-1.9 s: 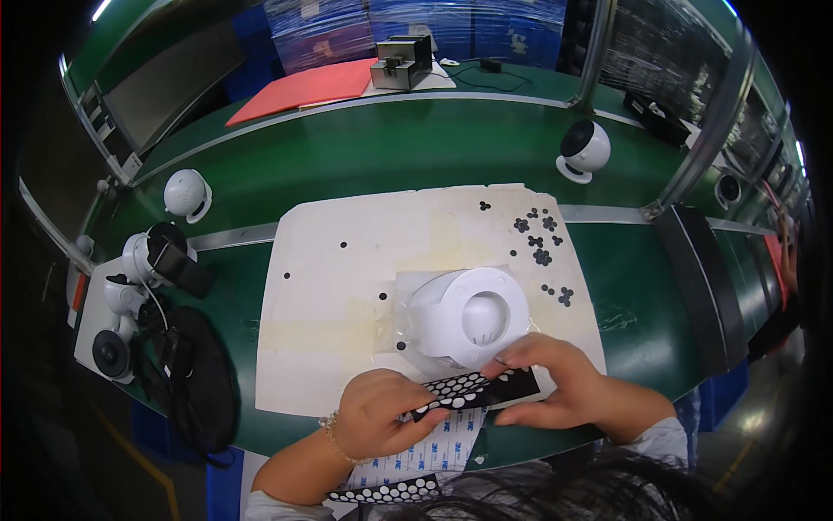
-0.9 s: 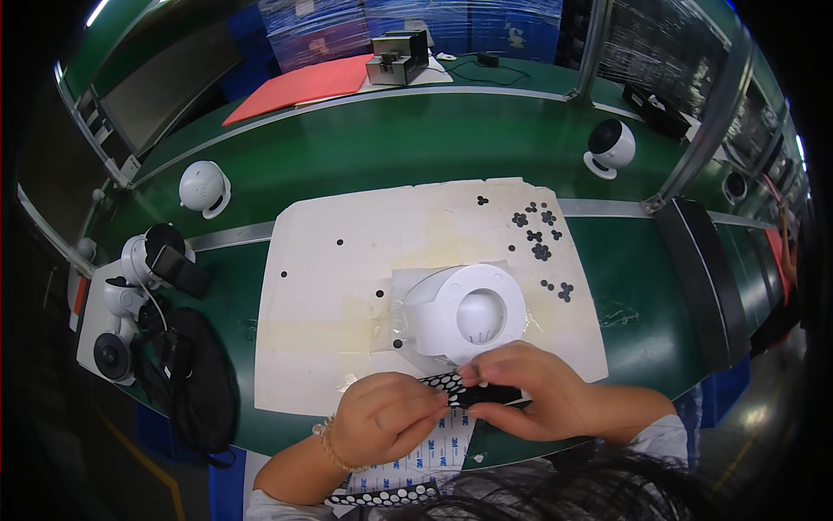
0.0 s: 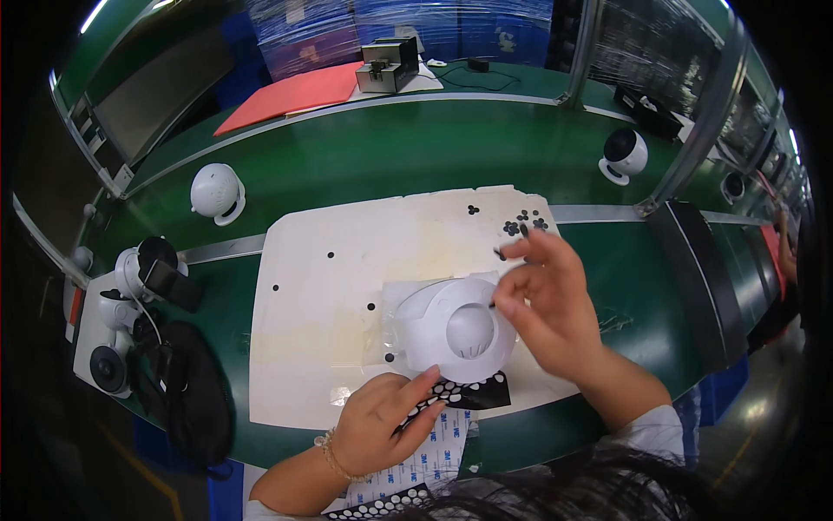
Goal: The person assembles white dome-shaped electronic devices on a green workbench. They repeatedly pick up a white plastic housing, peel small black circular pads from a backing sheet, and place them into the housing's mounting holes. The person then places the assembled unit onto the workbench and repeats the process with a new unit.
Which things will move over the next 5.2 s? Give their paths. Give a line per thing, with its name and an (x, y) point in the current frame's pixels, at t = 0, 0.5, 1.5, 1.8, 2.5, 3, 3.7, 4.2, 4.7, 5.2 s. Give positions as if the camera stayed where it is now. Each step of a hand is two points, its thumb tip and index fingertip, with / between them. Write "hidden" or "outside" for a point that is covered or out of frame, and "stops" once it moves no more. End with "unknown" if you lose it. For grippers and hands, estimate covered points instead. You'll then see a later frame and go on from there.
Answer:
white dome-shaped device: (453, 328) (454, 326) (435, 330) (443, 332) (443, 334) (447, 338) (447, 338) (450, 338) stops
black pad backing sheet: (458, 393) (461, 394) (455, 399) (457, 398) (449, 399) (441, 401) (444, 404) (458, 401) stops
small black round pad: (500, 254) (486, 256) (443, 310) (440, 321) stops
small black round pad: hidden hidden hidden (469, 376) (457, 380) stops
left hand: (434, 406)/(438, 367) (435, 409)/(440, 368) (433, 411)/(443, 377) (433, 409)/(441, 373) (431, 411)/(439, 375) (430, 429)/(445, 417) (429, 429)/(446, 416) (428, 410)/(437, 376) (427, 406)/(436, 374) (429, 403)/(438, 371)
right hand: (507, 309)/(522, 233) (503, 300)/(507, 232) (465, 346)/(450, 317) (478, 383)/(479, 372) (475, 401)/(475, 380) (473, 424)/(465, 389) (489, 411)/(484, 402) (502, 374)/(499, 364) (503, 375)/(498, 365) (511, 379)/(508, 357)

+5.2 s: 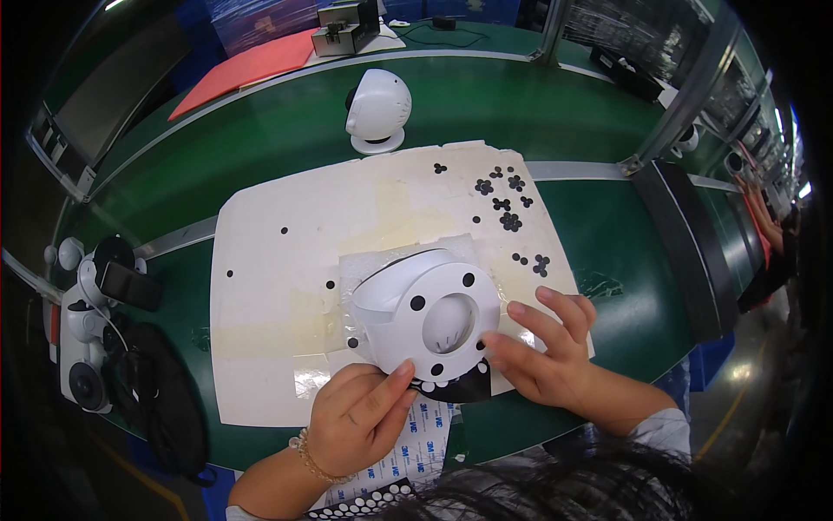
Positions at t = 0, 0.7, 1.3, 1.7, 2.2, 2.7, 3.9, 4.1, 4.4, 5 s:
white dome-shaped device: (426, 317) (543, 101) (660, 123) stops
white dome-shaped device: (377, 111) (377, 111) (440, 81) (412, 289) (427, 311) stops
black pad backing sheet: (444, 388) (434, 383) (420, 379) (413, 386) (416, 394) (407, 394) (410, 391) (412, 390) (412, 387) (428, 387)
small black round pad: hidden hidden hidden hidden hidden hidden (474, 364) (469, 342) (462, 286) (442, 173)
small black round pad: hidden hidden hidden hidden hidden hidden (499, 383) (505, 365) (495, 301) (465, 173)
left hand: (407, 392)/(414, 358) (410, 413)/(432, 398) (410, 417)/(428, 395) (411, 418)/(414, 399) (393, 412)/(400, 399) (389, 412)/(395, 400) (390, 409)/(390, 396) (392, 407)/(391, 397) (392, 403)/(391, 392) (411, 412)/(414, 400)
right hand: (498, 358)/(494, 335) (530, 149)/(531, 142) (425, 122)/(435, 110) (463, 223)/(455, 227) (476, 409)/(467, 368) (467, 401)/(457, 380) (468, 391)/(478, 396) (472, 378)/(483, 382) (471, 406)/(462, 432) (467, 263)/(471, 165)

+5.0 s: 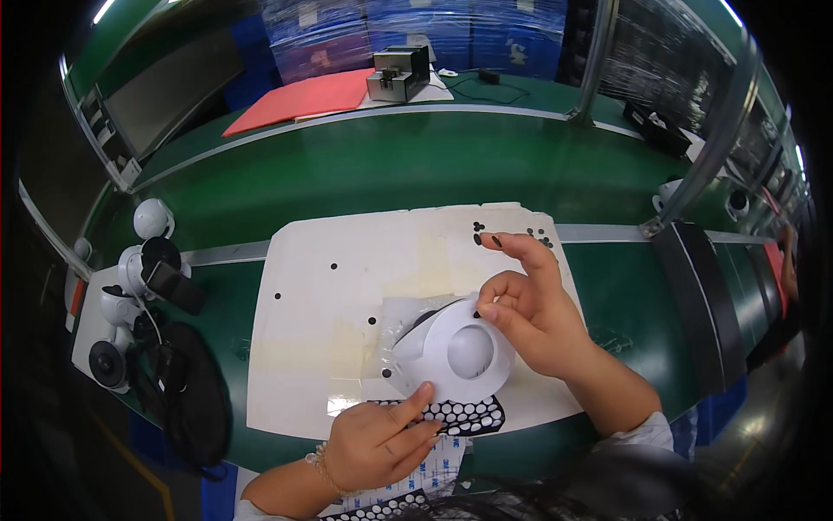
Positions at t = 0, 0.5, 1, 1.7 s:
small black round pad: (478, 240) (475, 250) (485, 278) (441, 342)
small black round pad: (496, 241) (504, 241) (520, 255) (452, 296)
right hand: (490, 315)/(501, 236) (495, 311)/(498, 240) (506, 307)/(510, 255) (459, 345)/(448, 298)

